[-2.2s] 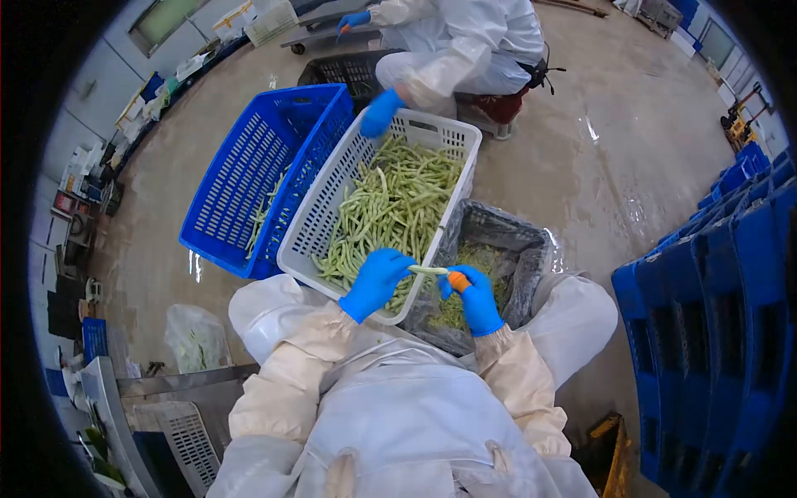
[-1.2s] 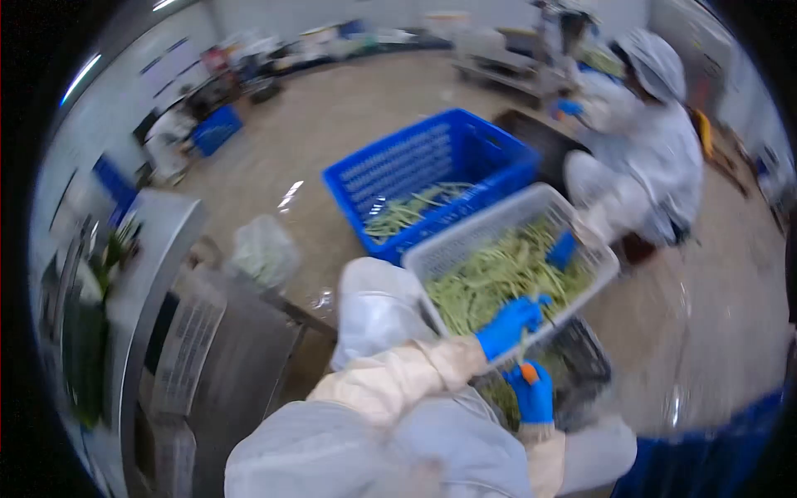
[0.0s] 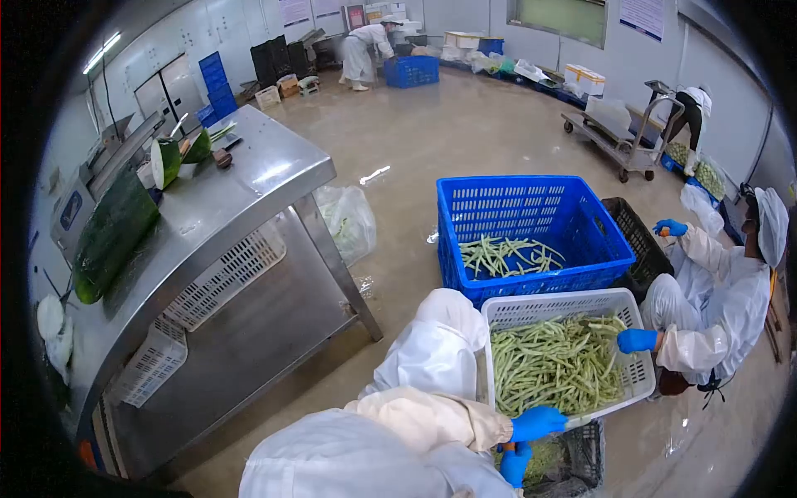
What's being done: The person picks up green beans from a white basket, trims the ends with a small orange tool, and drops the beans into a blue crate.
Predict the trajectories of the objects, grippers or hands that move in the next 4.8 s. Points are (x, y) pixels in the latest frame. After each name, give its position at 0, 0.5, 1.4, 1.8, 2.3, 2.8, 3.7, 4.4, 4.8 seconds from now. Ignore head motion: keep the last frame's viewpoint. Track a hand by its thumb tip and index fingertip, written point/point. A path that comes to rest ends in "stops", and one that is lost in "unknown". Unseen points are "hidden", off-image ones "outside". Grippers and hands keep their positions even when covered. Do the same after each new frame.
small orange trimming tool: (507, 447) (569, 461) (537, 457) (534, 447) (538, 448) (575, 467) (572, 470) (555, 463) (554, 460)
green bean: (567, 423) (550, 371) hidden hidden hidden hidden hidden hidden hidden
green bean: hidden hidden hidden hidden (575, 352) (562, 435) (565, 437) (585, 401) (583, 407)
left hand: (563, 425)/(563, 420) (542, 375)/(540, 376) (532, 346)/(532, 344) (491, 382)/(490, 381) (554, 360)/(550, 359) (539, 418)/(544, 417) (553, 433)/(562, 431) (595, 381)/(603, 390) (594, 394)/(601, 391)
right hand: (508, 437)/(506, 434) (566, 460)/(566, 456) (536, 459)/(542, 447) (535, 445)/(536, 439) (539, 445)/(540, 439) (580, 462)/(584, 450) (575, 463)/(572, 456) (559, 457)/(554, 446) (555, 455)/(550, 448)

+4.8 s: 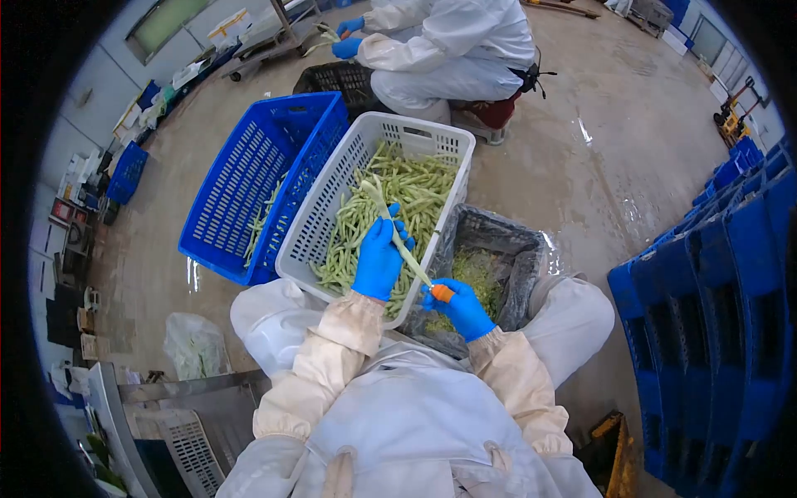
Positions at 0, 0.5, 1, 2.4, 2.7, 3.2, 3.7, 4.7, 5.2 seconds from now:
small orange trimming tool: (442, 293) (422, 305) (488, 273) (439, 285) (440, 294) (466, 281) (443, 294) (466, 279) (468, 284)
green bean: (397, 237) (410, 256) (258, 177) hidden hidden hidden hidden hidden hidden
green bean: hidden hidden hidden (409, 265) (406, 276) (412, 283) (390, 255) (424, 268) (239, 182)
left hand: (386, 220)/(395, 208) (407, 228)/(414, 219) (254, 191)/(243, 178) (397, 268)/(400, 260) (397, 278)/(400, 268) (402, 260)/(412, 259) (387, 228)/(395, 222) (414, 273)/(420, 267) (256, 210)/(257, 209)
right hand: (436, 290)/(426, 289) (423, 299)/(422, 296) (484, 274)/(484, 273) (434, 282)/(427, 277) (434, 291)/(427, 291) (458, 278)/(452, 278) (437, 290)/(431, 279) (465, 275)/(457, 279) (466, 283)/(466, 277)

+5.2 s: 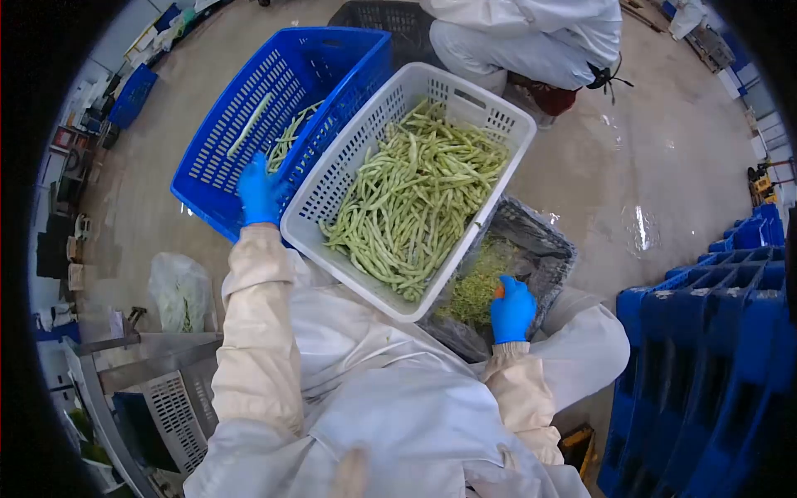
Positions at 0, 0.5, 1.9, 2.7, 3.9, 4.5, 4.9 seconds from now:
small orange trimming tool: (501, 291) (472, 297) (486, 311) (483, 308) (477, 308) (511, 291) (473, 288)
green bean: hidden hidden (461, 288) (411, 257) (454, 285) (239, 128) hidden
left hand: (266, 162)/(268, 159) (393, 284)/(391, 282) (442, 290)/(459, 284) (370, 217)/(386, 198) (451, 280)/(465, 277) (292, 145)/(285, 130) (413, 286)/(411, 284)
right hand: (499, 291)/(500, 283) (473, 294)/(481, 279) (482, 305)/(470, 301) (481, 301)/(478, 287) (472, 302)/(469, 300) (512, 285)/(517, 283) (476, 281)/(483, 266)

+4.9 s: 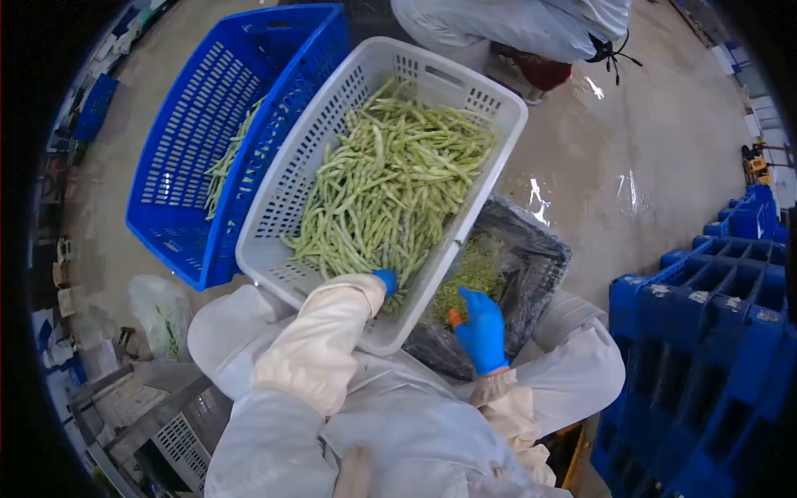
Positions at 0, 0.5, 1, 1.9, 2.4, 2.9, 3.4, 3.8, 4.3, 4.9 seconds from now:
small orange trimming tool: (455, 317) (439, 327) (446, 347) (482, 357) (441, 359) (487, 329) (483, 316) (457, 317) (459, 324) (466, 354)
green bean: hidden (382, 267) (423, 306) (413, 343) (415, 348) (271, 268) hidden hidden hidden hidden
green bean: hidden hidden hidden hidden hidden hidden hidden hidden (418, 279) (448, 335)
left hand: (391, 292)/(389, 289) (382, 273)/(388, 269) (421, 311)/(430, 296) (408, 349)/(418, 336) (407, 353)/(417, 340) (246, 247)/(265, 245) (369, 264)/(370, 260) (379, 289)/(378, 285) (414, 284)/(417, 272) (433, 334)/(444, 329)
right hand: (457, 310)/(465, 292) (439, 322)/(443, 304) (444, 344)/(447, 330) (482, 345)/(490, 334) (446, 356)/(440, 348) (486, 324)/(479, 321) (485, 318)/(490, 297) (459, 313)/(464, 294) (457, 319)/(460, 300) (462, 351)/(450, 338)

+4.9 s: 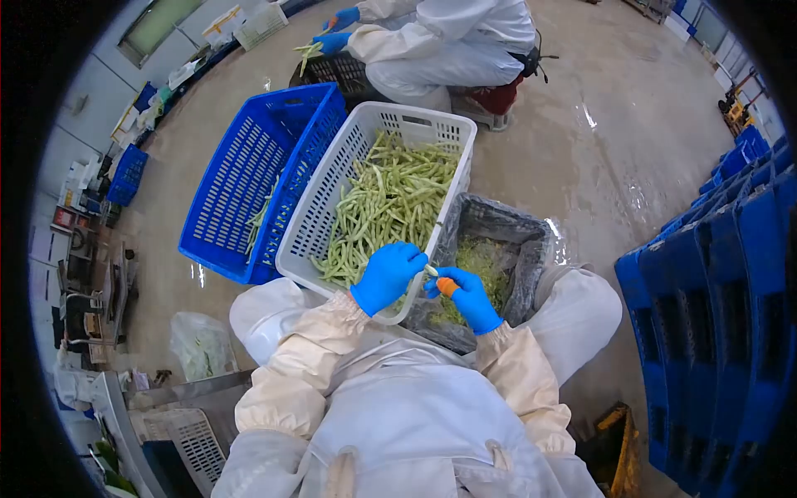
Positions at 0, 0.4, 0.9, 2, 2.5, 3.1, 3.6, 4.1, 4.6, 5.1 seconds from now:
small orange trimming tool: (447, 286) (454, 280) (451, 285) (444, 285) (456, 277) (476, 272) (449, 276) (466, 257) (446, 293) (468, 279)
green bean: (427, 269) (422, 264) (363, 234) (396, 287) (423, 277) (223, 191) hidden hidden hidden hidden
left hand: (415, 269)/(422, 262) (430, 270)/(429, 261) (325, 190)/(331, 189) (401, 287)/(403, 277) (422, 285)/(429, 284) (259, 168)/(249, 166) (426, 276)/(416, 279) (381, 292)/(390, 295) (432, 291)/(433, 274) (411, 283)/(413, 269)
right hand: (442, 281)/(432, 275) (448, 275)/(440, 275) (449, 279)/(446, 267) (440, 281)/(442, 278) (449, 272)/(443, 272) (480, 267)/(482, 258) (449, 271)/(454, 263) (462, 246)/(454, 241) (449, 279)/(451, 261) (465, 271)/(462, 258)

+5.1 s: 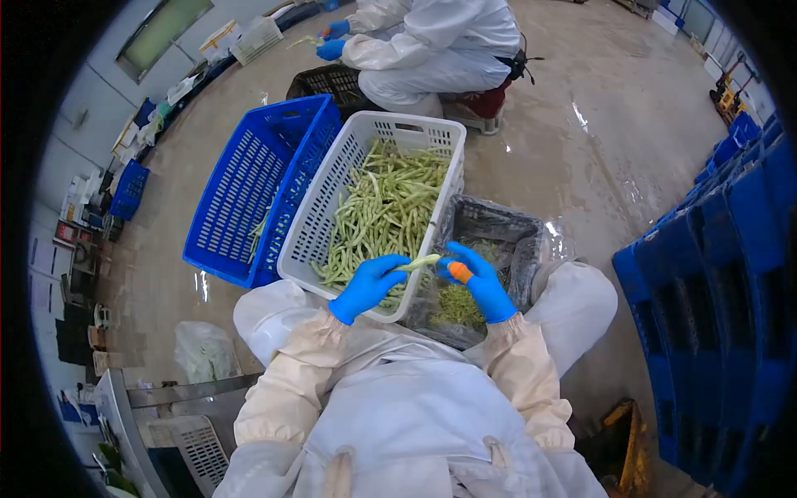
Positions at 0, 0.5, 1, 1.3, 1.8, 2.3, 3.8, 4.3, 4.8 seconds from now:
small orange trimming tool: (460, 271) (448, 289) (461, 269) (510, 259) (437, 281) (435, 286) (457, 269) (446, 266) (447, 273)
green bean: (416, 263) (413, 276) (399, 245) (339, 218) (378, 233) (381, 237) hidden hidden hidden
left hand: (405, 278)/(407, 265) (398, 278)/(404, 268) (383, 235)/(389, 227) (305, 208)/(311, 199) (349, 215)/(354, 204) (418, 277)/(432, 262) (414, 277)/(415, 275) (386, 227)/(390, 229) (407, 280)/(410, 274)
right hand: (456, 264)/(453, 252) (442, 285)/(432, 288) (453, 267)/(444, 267) (507, 256)/(505, 251) (435, 276)/(431, 262) (440, 287)/(434, 272) (458, 266)/(453, 260) (443, 262)/(441, 259) (444, 269)/(439, 268)

